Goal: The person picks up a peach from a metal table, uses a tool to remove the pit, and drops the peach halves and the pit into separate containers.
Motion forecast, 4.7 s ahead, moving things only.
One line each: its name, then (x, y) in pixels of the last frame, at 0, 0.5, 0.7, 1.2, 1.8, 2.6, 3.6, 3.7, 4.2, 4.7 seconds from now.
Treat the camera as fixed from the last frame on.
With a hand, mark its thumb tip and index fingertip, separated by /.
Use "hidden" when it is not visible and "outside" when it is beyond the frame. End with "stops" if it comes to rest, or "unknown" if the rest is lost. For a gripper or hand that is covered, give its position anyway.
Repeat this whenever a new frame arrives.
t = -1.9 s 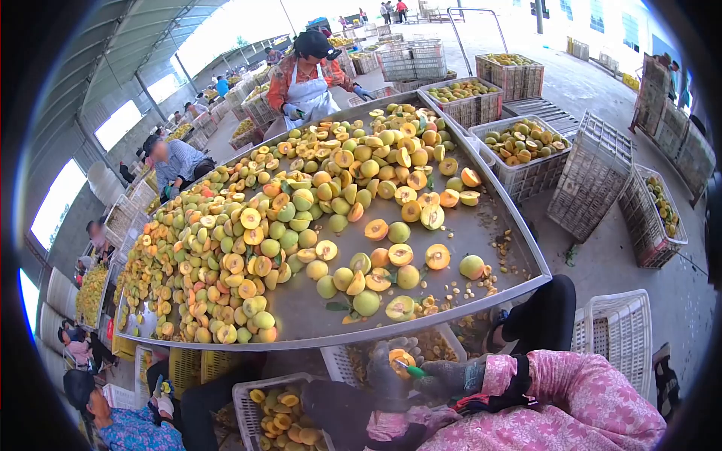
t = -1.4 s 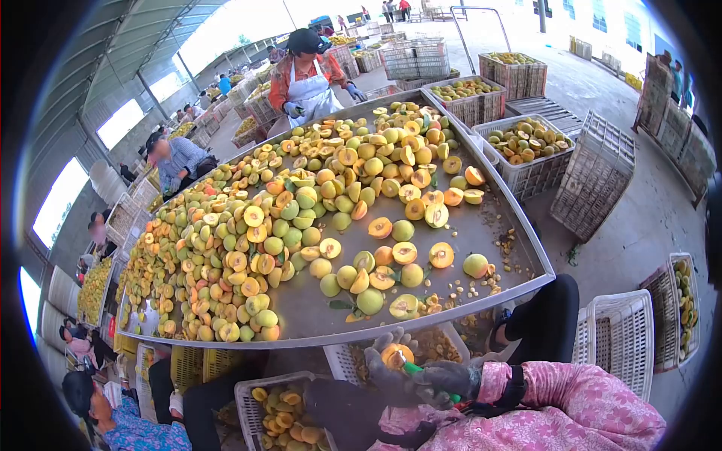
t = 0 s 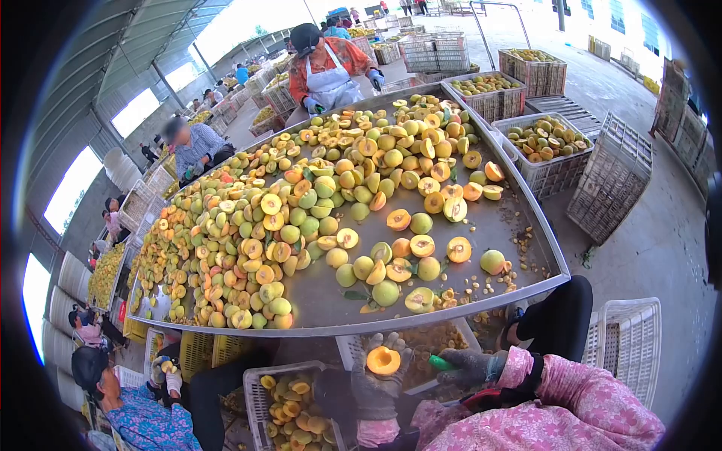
green-handled pitting tool: (440, 362) (418, 371) (415, 373) (415, 384) (453, 360) (474, 312) (479, 330) (477, 330) (457, 341) (468, 325)
orange peach half: (384, 361) (395, 370) (397, 369) (406, 369) hidden hidden hidden hidden hidden hidden
yellow peach half: (420, 300) (420, 300) (420, 300) (420, 300) (420, 300) (463, 330) (462, 350) (459, 351) (459, 368) (429, 357)
left hand: (361, 349)/(380, 335) (381, 353)/(396, 346) (382, 353)/(402, 347) (383, 353)/(407, 347) (324, 348)/(320, 348) (476, 343)/(459, 309) (449, 349)/(449, 340) (432, 349)/(435, 344) (477, 369)/(465, 338) (409, 346)/(428, 334)
right hand: (439, 377)/(439, 369) (422, 386)/(422, 375) (417, 387)/(417, 379) (414, 386)/(410, 387) (458, 370)/(454, 362) (469, 325)/(459, 312) (470, 340)/(463, 334) (471, 341)/(462, 340) (463, 364)/(446, 345) (472, 337)/(463, 316)

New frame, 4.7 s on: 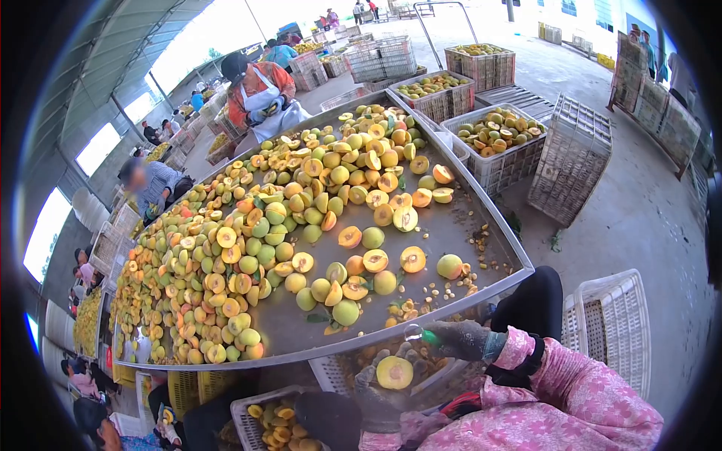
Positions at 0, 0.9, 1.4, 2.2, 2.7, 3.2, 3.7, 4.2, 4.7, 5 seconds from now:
green-handled pitting tool: (428, 336) (407, 379) (408, 380) (402, 384) (402, 385) (400, 386) (397, 385) (388, 380) (394, 388) (401, 387)
yellow peach half: (394, 372) (384, 380) (385, 380) (385, 380) (386, 381) (385, 382) (383, 380) (372, 379) (379, 383) (387, 384)
left hand: (370, 365)/(388, 350) (355, 370)/(376, 351) (356, 372)/(376, 353) (380, 368)/(382, 357) (364, 371)/(380, 359) (363, 372)/(379, 360) (359, 371)/(376, 357) (350, 374)/(360, 355) (358, 375)/(373, 362) (367, 371)/(386, 363)
right hand: (433, 347)/(421, 327) (413, 378)/(402, 377) (409, 397)/(407, 381) (401, 404)/(406, 384) (403, 403)/(401, 386) (397, 398)/(395, 383) (400, 406)/(394, 385) (394, 403)/(387, 379) (397, 406)/(398, 392) (403, 405)/(395, 390)

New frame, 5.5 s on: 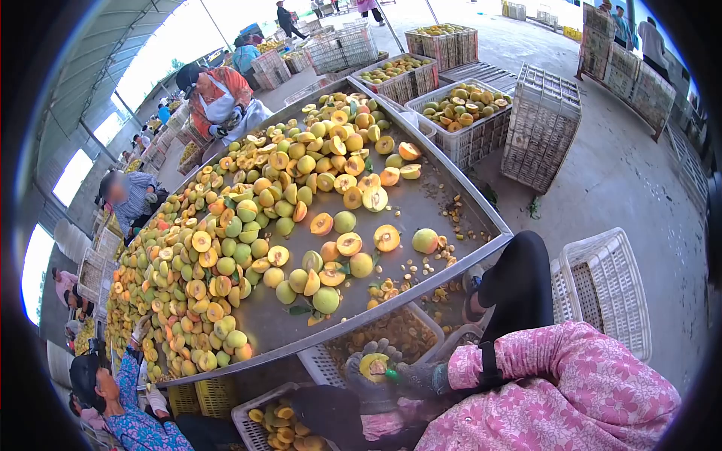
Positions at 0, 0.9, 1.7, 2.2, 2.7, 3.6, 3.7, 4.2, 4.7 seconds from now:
left hand: (351, 356)/(371, 344) (361, 348)/(384, 344) (359, 344)/(383, 338) (344, 352)/(358, 333) (355, 349)/(365, 334) (346, 345)/(365, 334) (344, 345)/(363, 334) (358, 339)/(384, 332) (357, 340)/(373, 332)

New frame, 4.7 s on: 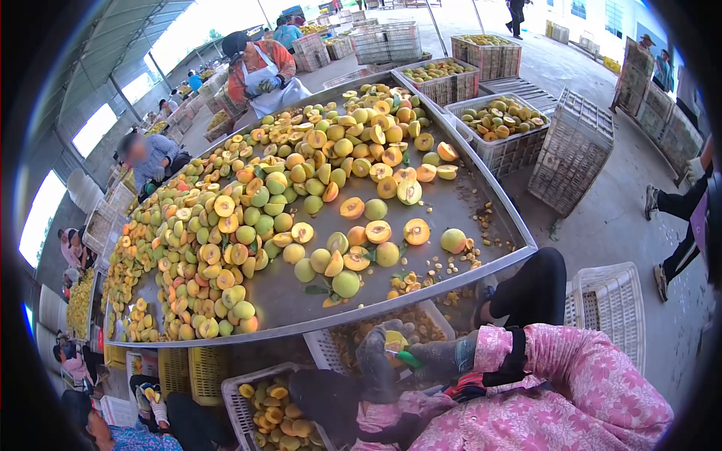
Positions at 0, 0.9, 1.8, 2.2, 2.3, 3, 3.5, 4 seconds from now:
green-handled pitting tool: (407, 357) (412, 353) (401, 367) (399, 371) (399, 371) (429, 351) (448, 339) (435, 318)
yellow peach half: (395, 345) (367, 355) (383, 364) (386, 366) (388, 365) hidden hidden hidden
green-skinned peach half: (346, 283) (346, 283) (346, 283) (346, 283) (346, 283) (346, 283) (344, 273) (344, 314)
left hand: (377, 327)/(394, 322) (342, 344)/(363, 331) (363, 346)/(377, 339) (368, 348)/(381, 343) (371, 348)/(381, 343) (275, 385)/(267, 383) (357, 277)/(321, 264) (363, 309)/(341, 299)
right hand: (403, 370)/(399, 365) (411, 368)/(411, 361) (405, 382)/(399, 364) (403, 377)/(403, 371) (403, 377)/(402, 375) (433, 367)/(430, 354) (453, 351)/(450, 335) (439, 333)/(431, 325)

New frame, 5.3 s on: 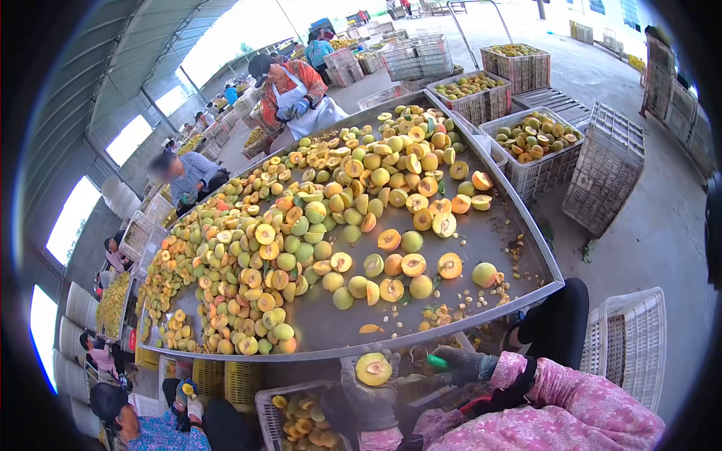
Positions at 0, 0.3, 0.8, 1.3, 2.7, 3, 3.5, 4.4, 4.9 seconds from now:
green-handled pitting tool: (435, 361) (439, 361) (414, 379) (409, 379) (407, 387) (411, 388) (403, 387) (403, 393) (396, 394)
green-skinned peach half: (373, 369) (381, 375) (390, 377) (388, 378) (391, 383) (393, 385) (386, 383) stops
left hand: (348, 364)/(364, 349) (356, 371)/(372, 351) (389, 366)/(392, 350) (388, 368)/(384, 353) (373, 370)/(390, 361) (377, 371)/(391, 364) (366, 371)/(384, 360) (375, 375)/(389, 368) (367, 375)/(382, 368)
right hand: (435, 374)/(435, 363) (440, 374)/(438, 365) (421, 396)/(423, 381) (415, 395)/(413, 380) (406, 400)/(413, 401) (412, 401)/(415, 400) (407, 403)/(401, 392) (411, 409)/(406, 407) (402, 411)/(403, 409)

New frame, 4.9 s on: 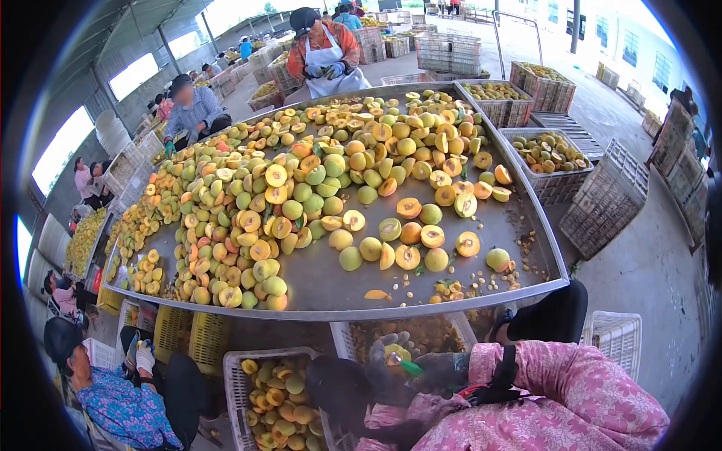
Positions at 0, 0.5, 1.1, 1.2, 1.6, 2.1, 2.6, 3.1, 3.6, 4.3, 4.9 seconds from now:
green-handled pitting tool: (410, 366) (412, 367) (417, 369) (415, 368) (413, 362) (425, 364) (434, 364) (443, 365) (423, 380) (452, 348) (496, 323)
green-skinned peach half: (395, 356) (399, 357) (407, 360) (405, 358) (389, 358) (381, 363) (394, 363) (408, 361) (420, 361) hidden hidden
yellow-orange peach half with pit: (407, 257) (407, 257) (407, 257) (407, 257) (407, 257) (407, 257) (407, 257) (407, 257) (407, 257) (407, 257) (423, 257)
left hand: (380, 342)/(395, 337) (386, 341)/(403, 337) (405, 348)/(410, 342) (403, 347)/(406, 339) (386, 351)/(386, 340) (360, 355)/(376, 340) (374, 349)/(391, 341) (387, 346)/(407, 337) (405, 343)/(420, 340) (286, 356)/(280, 350) (425, 272)/(411, 255)
right hand: (415, 386)/(414, 384) (418, 386)/(418, 385) (422, 387)/(423, 387) (420, 387)/(421, 388) (417, 381)/(413, 379) (448, 359)/(438, 352) (469, 364)/(455, 353) (445, 358)/(437, 367) (425, 371)/(424, 385) (453, 360)/(452, 360) (497, 336)/(486, 325)

